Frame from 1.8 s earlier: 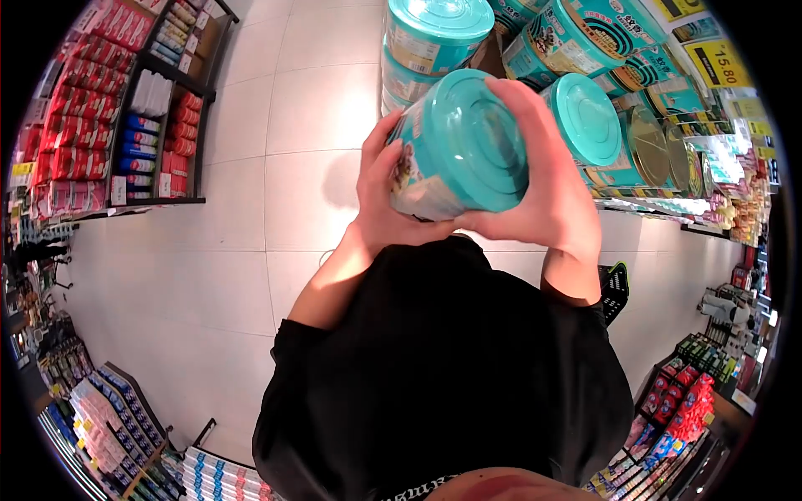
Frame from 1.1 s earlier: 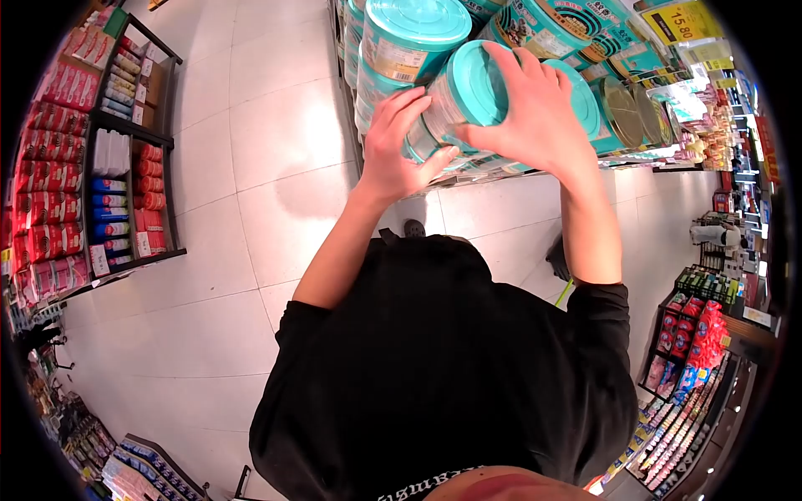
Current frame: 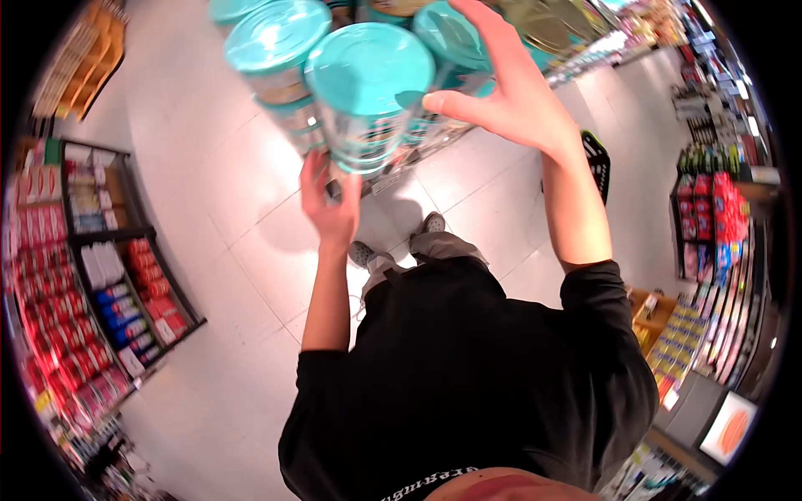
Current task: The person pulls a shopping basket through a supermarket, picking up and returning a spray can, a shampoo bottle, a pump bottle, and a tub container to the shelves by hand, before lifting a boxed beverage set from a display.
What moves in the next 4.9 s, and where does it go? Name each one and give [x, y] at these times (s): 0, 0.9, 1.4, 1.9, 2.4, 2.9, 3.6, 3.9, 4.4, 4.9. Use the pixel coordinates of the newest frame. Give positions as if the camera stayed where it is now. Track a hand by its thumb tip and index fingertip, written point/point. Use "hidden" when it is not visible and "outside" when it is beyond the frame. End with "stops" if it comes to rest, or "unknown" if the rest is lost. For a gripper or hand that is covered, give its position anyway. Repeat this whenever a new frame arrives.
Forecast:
black shopping basket with green handle: [594, 165] [594, 165] [594, 165] [594, 165] [594, 165] [600, 176] [614, 140] [619, 126] [631, 121] [641, 115]
left hand: [358, 174]/[315, 154] [566, 223]/[559, 203] [602, 196]/[598, 181] [640, 199]/[637, 193] [644, 206]/[638, 209] [611, 206]/[606, 200] [626, 153]/[620, 141] [632, 124]/[627, 117] [639, 119]/[634, 117] [660, 133]/[655, 132]
right hand: [418, 54]/[451, 5] [609, 246]/[608, 242] [632, 228]/[648, 208] [643, 220]/[647, 213] [586, 283]/[587, 273] [587, 276]/[587, 276] [634, 173]/[634, 172] [638, 158]/[640, 159] [650, 159]/[650, 158] [667, 149]/[667, 148]

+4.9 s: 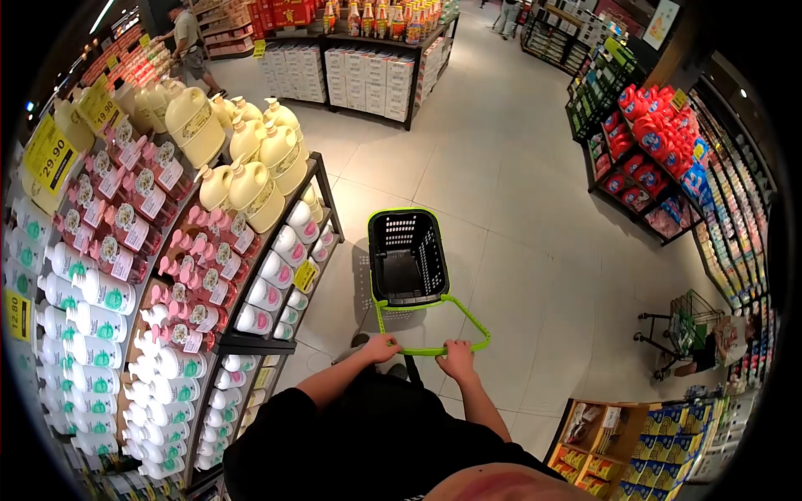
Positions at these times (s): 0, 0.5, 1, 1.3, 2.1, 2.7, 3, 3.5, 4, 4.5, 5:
black shopping basket with green handle: [407, 261] [400, 201] [389, 160] [384, 139] [346, 113] [315, 107] [299, 106] [264, 98] [240, 94] [230, 89] [226, 83]
left hand: [402, 348]/[395, 347] [412, 271]/[406, 274] [404, 198]/[400, 204] [408, 159]/[404, 164] [349, 117]/[344, 125] [285, 106]/[281, 114] [268, 107]/[265, 115] [230, 96]/[226, 103] [204, 99]/[203, 104] [188, 99]/[187, 104] [172, 101]/[171, 105]
right hand: [439, 358]/[446, 347] [442, 273]/[450, 266] [432, 200]/[438, 195] [434, 158]/[437, 154] [402, 92]/[401, 90] [368, 63]/[366, 63] [349, 59]/[348, 58] [294, 61]/[296, 59] [239, 73]/[245, 70] [220, 77]/[226, 74] [214, 68]/[217, 67]

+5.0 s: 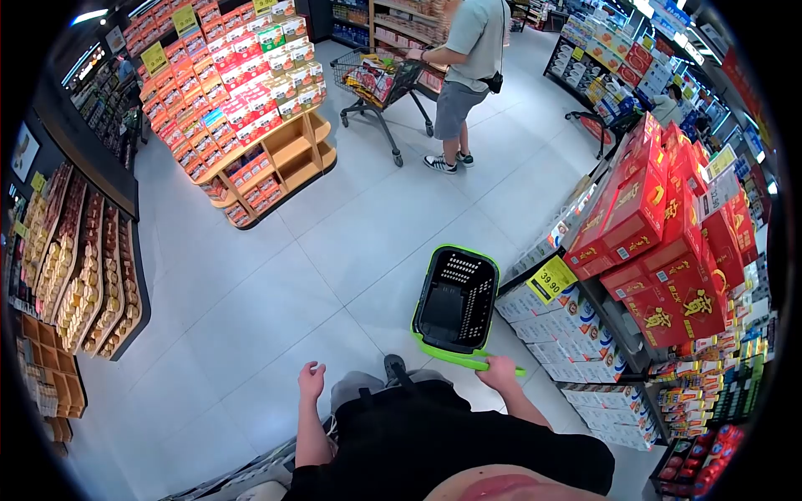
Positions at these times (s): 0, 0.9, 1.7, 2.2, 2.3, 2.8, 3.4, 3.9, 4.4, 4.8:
black shopping basket with green handle: [455, 302] [456, 256] [469, 233] [483, 218] [486, 212] [506, 188] [522, 186] [538, 181] [552, 169] [563, 161]
left hand: [323, 367]/[316, 364] [287, 232]/[285, 233] [339, 170]/[337, 172] [396, 132]/[395, 134] [408, 126]/[407, 127] [435, 98]/[434, 101] [485, 99]/[484, 101] [520, 99]/[520, 100] [547, 95]/[547, 97] [547, 85]/[545, 87]
right hand: [479, 371]/[488, 369] [449, 313]/[461, 317] [451, 291]/[456, 291] [433, 266]/[438, 267] [436, 251]/[441, 252] [469, 197]/[473, 202] [480, 191]/[485, 196] [512, 187]/[513, 191] [551, 167]/[552, 171] [572, 158]/[573, 162]

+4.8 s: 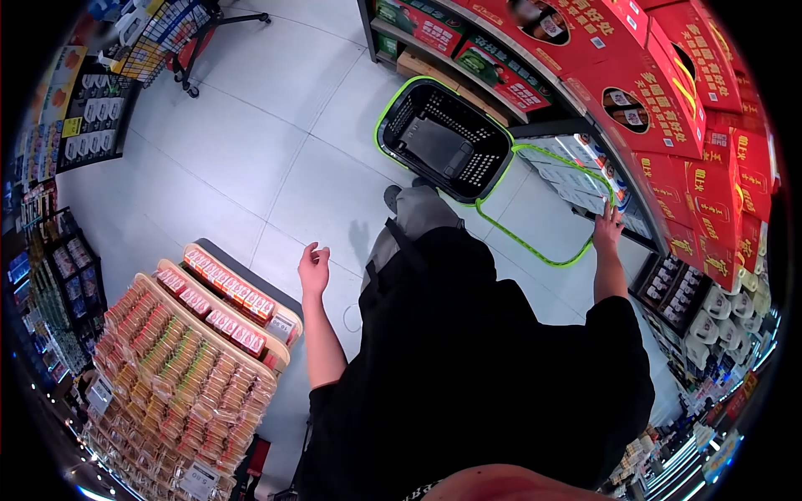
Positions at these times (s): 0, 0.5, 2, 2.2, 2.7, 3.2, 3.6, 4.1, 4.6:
black shopping basket with green handle: [444, 140] [396, 110] [381, 89] stops
left hand: [328, 248]/[318, 243] [278, 183]/[271, 181] [214, 60]/[217, 69] [217, 26]/[220, 33] [179, 5]/[163, 7] [210, 45]/[207, 53] [203, 107]/[206, 115] [204, 68]/[207, 73] [205, 93]/[204, 106]
right hand: [602, 229]/[602, 223] [569, 192]/[568, 188] outside outside outside outside outside outside outside

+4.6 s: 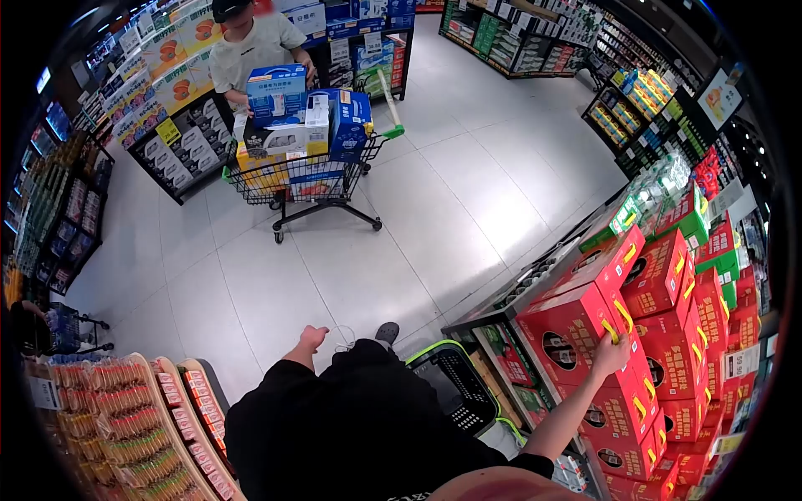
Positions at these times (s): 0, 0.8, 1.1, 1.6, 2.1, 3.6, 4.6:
left hand: [328, 330]/[314, 330] [327, 319]/[323, 323] [324, 319]/[320, 324] [337, 322]/[332, 328] [337, 327]/[332, 332] [341, 305]/[337, 307] [335, 316]/[330, 318]

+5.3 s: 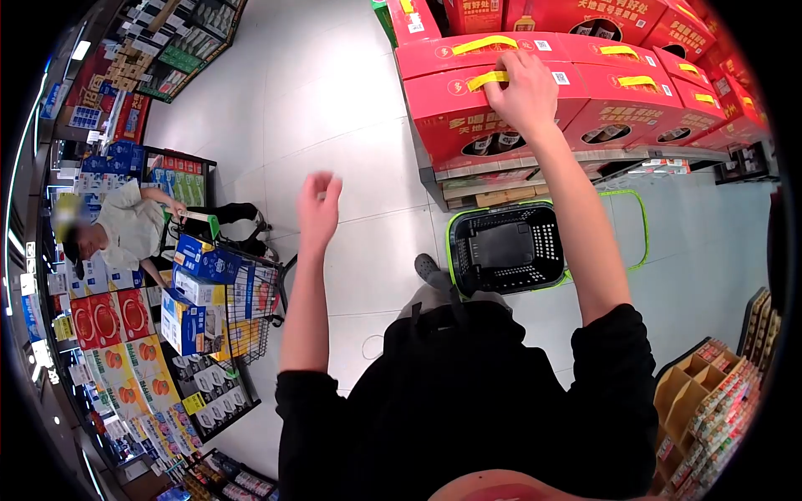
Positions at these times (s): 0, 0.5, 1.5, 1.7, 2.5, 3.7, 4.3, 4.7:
red beverage box with yellow handle: [494, 115] [494, 115] [494, 115] [494, 115] [494, 115] [494, 115] [502, 118] [514, 173]
left hand: [336, 178]/[332, 178] [475, 66]/[459, 49] [471, 68]/[456, 51] [468, 67]/[451, 51] [471, 69]/[450, 47] [461, 78]/[450, 71] [474, 132]/[461, 97] [472, 221]/[470, 178]
right hand: [492, 78]/[503, 67] [499, 74]/[506, 74] [500, 81]/[507, 75] [499, 78]/[506, 73] [498, 79]/[508, 78] [501, 75]/[510, 76] [501, 99]/[513, 96] [526, 200]/[541, 206]

